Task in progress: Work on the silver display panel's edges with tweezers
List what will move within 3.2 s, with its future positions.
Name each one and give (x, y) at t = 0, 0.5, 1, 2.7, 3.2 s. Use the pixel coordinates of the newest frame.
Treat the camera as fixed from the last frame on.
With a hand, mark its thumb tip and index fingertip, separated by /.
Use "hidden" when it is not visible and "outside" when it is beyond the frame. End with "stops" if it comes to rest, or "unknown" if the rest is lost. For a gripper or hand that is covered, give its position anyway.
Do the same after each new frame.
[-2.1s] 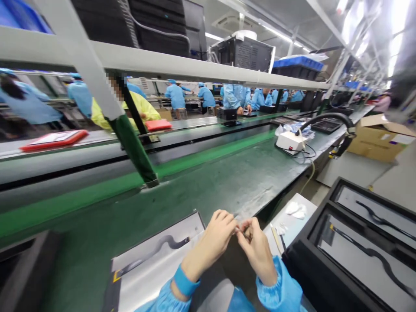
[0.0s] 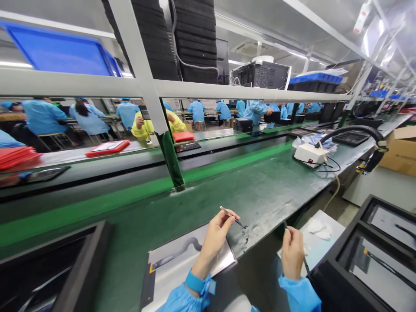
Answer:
metal tweezers: (232, 217) (232, 215) (194, 196) hidden (244, 284)
cream-handled blade tool: (296, 246) (254, 230) (259, 234) (272, 214) (272, 214)
left hand: (236, 215)/(236, 218) (235, 214)/(238, 218) (207, 196)/(208, 199) unknown
right hand: (286, 230)/(281, 227) (252, 226)/(245, 226) (251, 225)/(247, 227) unknown

